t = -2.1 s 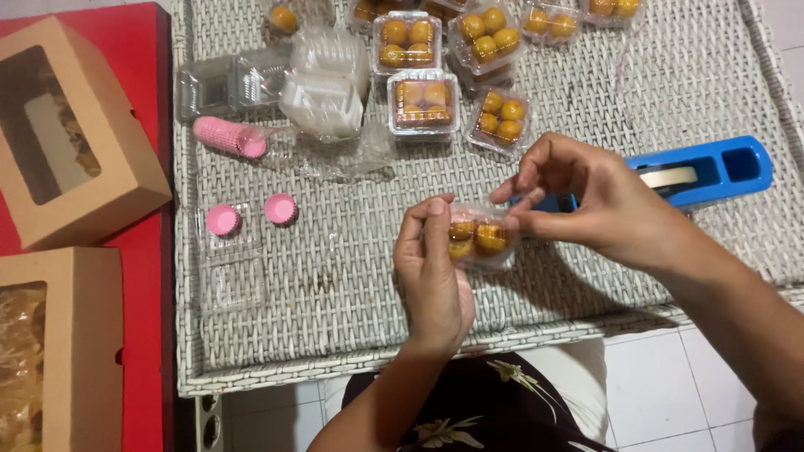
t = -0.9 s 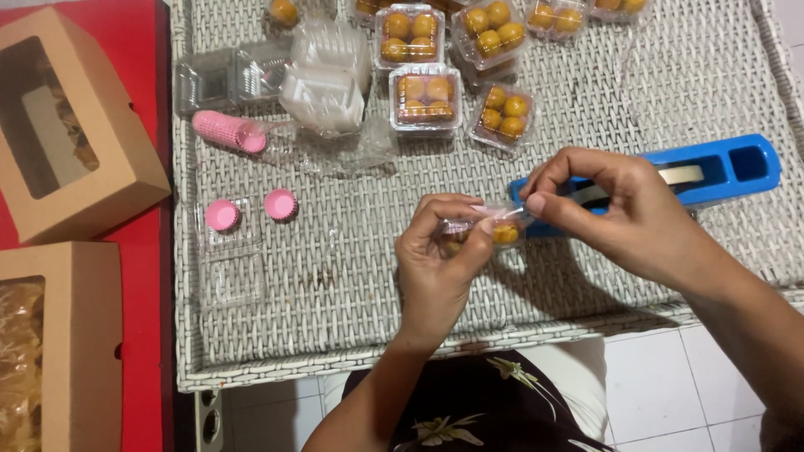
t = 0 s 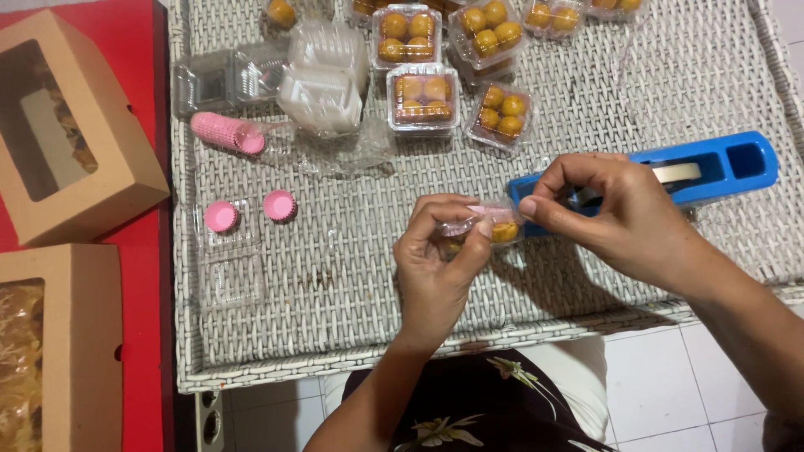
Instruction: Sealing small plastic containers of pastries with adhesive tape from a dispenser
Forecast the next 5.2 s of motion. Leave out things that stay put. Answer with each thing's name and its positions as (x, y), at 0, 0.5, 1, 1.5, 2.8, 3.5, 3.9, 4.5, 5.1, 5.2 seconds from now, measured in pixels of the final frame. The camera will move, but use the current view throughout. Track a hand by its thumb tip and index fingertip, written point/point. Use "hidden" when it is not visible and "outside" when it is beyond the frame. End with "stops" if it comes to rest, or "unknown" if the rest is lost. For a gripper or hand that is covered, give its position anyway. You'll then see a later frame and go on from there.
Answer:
clear plastic container of round pastries: (479, 229) (475, 228) (476, 228) (476, 231) (481, 234) (472, 232) (467, 234) stops
strip of clear adhesive tape: (505, 215) (504, 219) (503, 219) (506, 220) (507, 227) (507, 225) (499, 224) (488, 222) (497, 219) (497, 219)
right hand: (523, 205)/(537, 217) (523, 202)/(538, 216) (521, 206)/(533, 216) (525, 212)/(541, 221) (530, 227)/(547, 233) (528, 201)/(544, 232) (537, 187)/(543, 168) (485, 234)/(492, 218) (510, 243)/(500, 211) (502, 243)/(499, 221)

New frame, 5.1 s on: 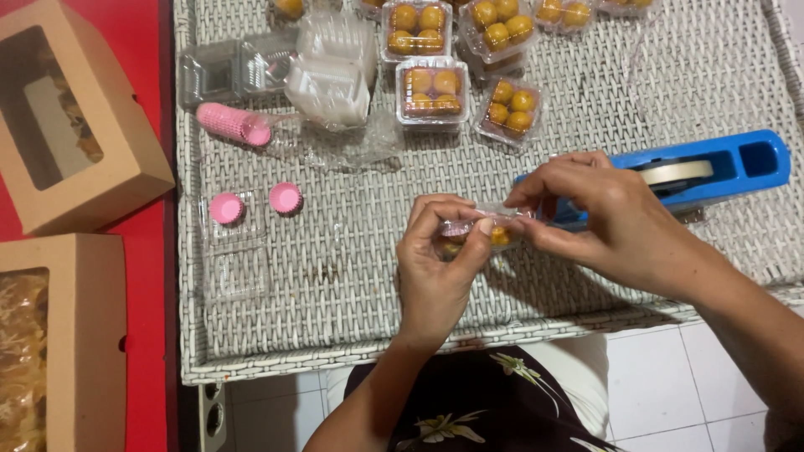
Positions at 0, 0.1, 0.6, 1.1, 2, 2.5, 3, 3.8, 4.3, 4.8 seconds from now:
clear plastic container of round pastries: (477, 234) (478, 233) (479, 232) (480, 231) (481, 230) (488, 228) (488, 224) (489, 229) (489, 228) (495, 238)
left hand: (486, 225)/(481, 223) (486, 224)/(482, 224) (487, 227)/(483, 224) (483, 222)/(476, 222) (468, 216)/(473, 218) (471, 226)/(478, 230) (469, 231)/(476, 229) (463, 225)/(466, 226) (469, 227)/(472, 227) (478, 227)/(480, 226)
right hand: (520, 239)/(511, 207) (513, 239)/(509, 216) (525, 216)/(510, 218) (511, 227)/(515, 222) (515, 218)/(515, 212) (533, 208)/(518, 202) (530, 219)/(528, 196) (521, 217)/(517, 211) (521, 226)/(525, 215) (522, 222)/(529, 212)

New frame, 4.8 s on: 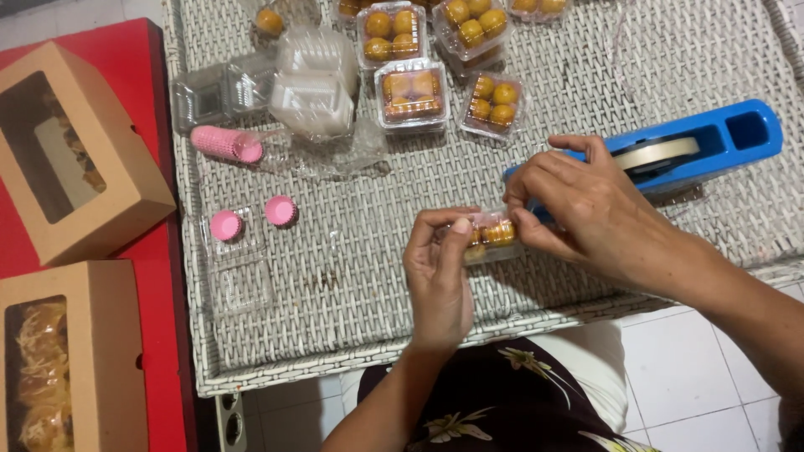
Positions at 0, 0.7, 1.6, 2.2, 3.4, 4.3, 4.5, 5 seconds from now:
clear plastic container of round pastries: (482, 234) (480, 233) (485, 224) (491, 223) (494, 224) (498, 223) (500, 222) (492, 220)
strip of clear adhesive tape: (498, 211) (502, 205) (507, 200) (510, 200) (512, 199) (530, 197) (527, 197) (520, 200)
left hand: (465, 224)/(466, 223) (489, 216)/(493, 209) (479, 212)/(484, 205) (482, 214)/(487, 209) (494, 214)/(495, 207) (492, 215)/(495, 209) (495, 215)/(495, 206) (473, 224)/(473, 221)
right hand: (508, 215)/(514, 205) (508, 198)/(506, 197) (523, 209)/(518, 182) (522, 204)/(530, 191) (518, 210)/(522, 191) (553, 190)/(547, 196) (554, 190)/(536, 199) (536, 193)/(540, 210)

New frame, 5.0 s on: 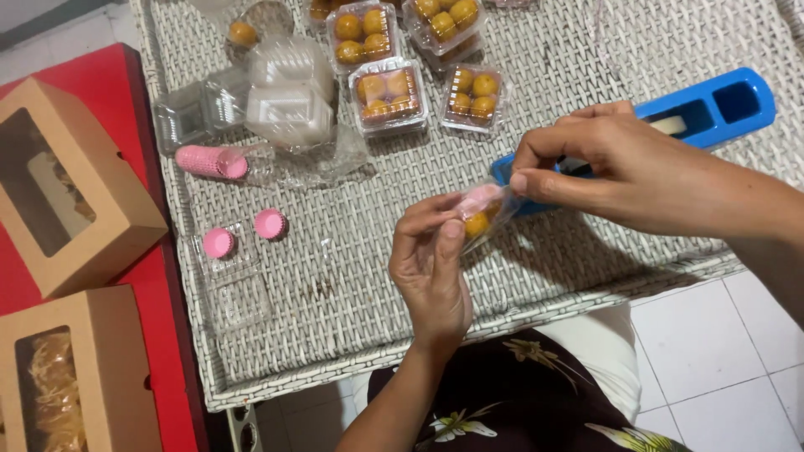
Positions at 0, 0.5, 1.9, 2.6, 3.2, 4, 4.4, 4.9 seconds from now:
strip of clear adhesive tape: (501, 196) (492, 192) (489, 184) (490, 197) (495, 195) (497, 192) stops
left hand: (453, 225)/(453, 221) (434, 225)/(432, 221) (425, 213)/(423, 208) (446, 214)/(437, 205) (445, 219)/(435, 218) (441, 217)/(433, 217) (440, 214)/(435, 215) (446, 207)/(440, 211)
right hand: (516, 187)/(523, 204) (502, 192)/(505, 199) (502, 200)/(504, 180) (495, 208)/(511, 202) (501, 198)/(506, 192) (528, 209)/(512, 202) (518, 193)/(517, 194) (514, 185)/(511, 182)

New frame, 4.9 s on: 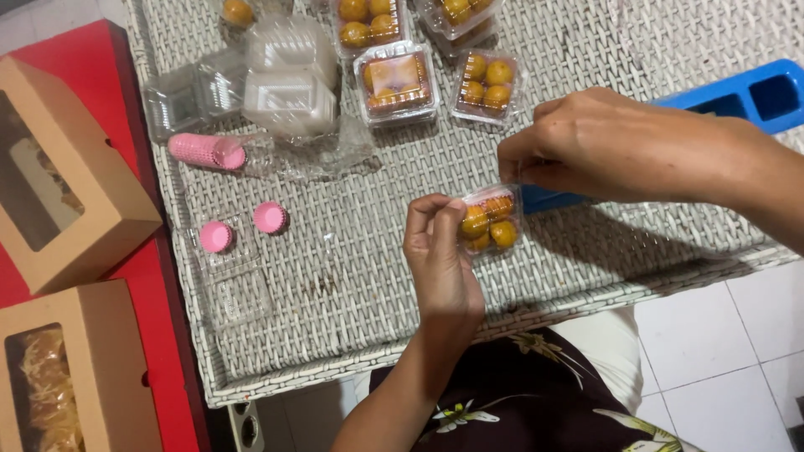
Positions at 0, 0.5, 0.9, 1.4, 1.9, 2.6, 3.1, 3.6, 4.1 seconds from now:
clear plastic container of round pastries: (486, 221) (474, 221) (451, 247) (387, 286) (389, 305) (405, 308) (413, 304) (408, 299) (387, 294)
strip of clear adhesive tape: (510, 186) (499, 183) (489, 213) (415, 253) (388, 282) (408, 285) (414, 281) (419, 277) (414, 271)
left hand: (456, 206)/(449, 210) (445, 205)/(440, 209) (428, 248)/(418, 242) (356, 283)/(354, 279) (373, 292)/(368, 291) (389, 300)/(383, 299) (397, 298)/(396, 291) (395, 286)/(393, 285) (365, 283)/(369, 277)
right hand: (530, 184)/(526, 181) (524, 195)/(519, 187) (511, 222)/(503, 215) (466, 210)/(447, 180) (387, 280)/(388, 286) (406, 287)/(427, 300) (412, 280)/(442, 292) (434, 287)/(430, 284) (428, 249)/(403, 224)

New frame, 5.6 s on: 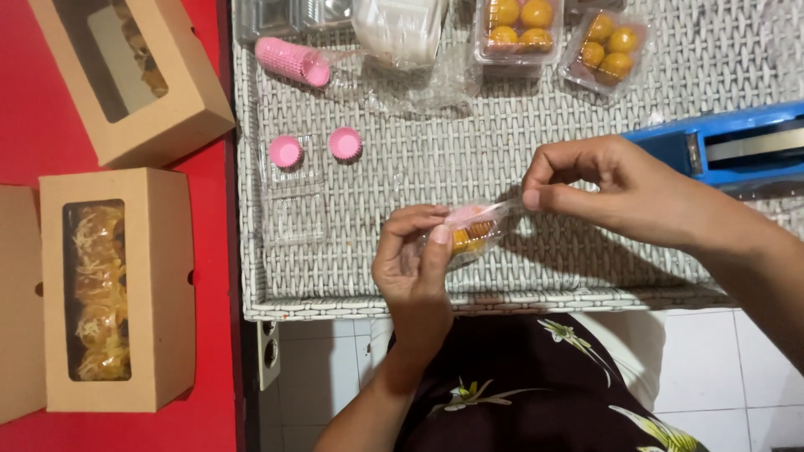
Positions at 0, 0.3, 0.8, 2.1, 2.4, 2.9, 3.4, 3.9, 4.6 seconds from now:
clear plastic container of round pastries: (462, 235) (463, 237) (466, 238) (464, 237) (459, 241) (460, 244) (469, 242) (477, 246) (487, 245)
strip of clear adhesive tape: (510, 206) (504, 204) (506, 214) (509, 212) (482, 225) (477, 226) (484, 223) (494, 221) (524, 227)
left hand: (442, 231)/(442, 228) (434, 233)/(435, 227) (440, 244)/(440, 237) (451, 238)/(450, 232) (455, 235)/(453, 230) (459, 238)/(461, 233) (458, 231)/(463, 233) (460, 239)/(460, 229) (459, 237)/(475, 237)
right hand: (534, 194)/(524, 215) (515, 200)/(516, 213) (515, 212)/(514, 223) (556, 180)/(554, 168) (476, 236)/(481, 219) (476, 239)/(489, 225) (488, 236)/(501, 220) (513, 221)/(499, 198) (534, 225)/(535, 244)

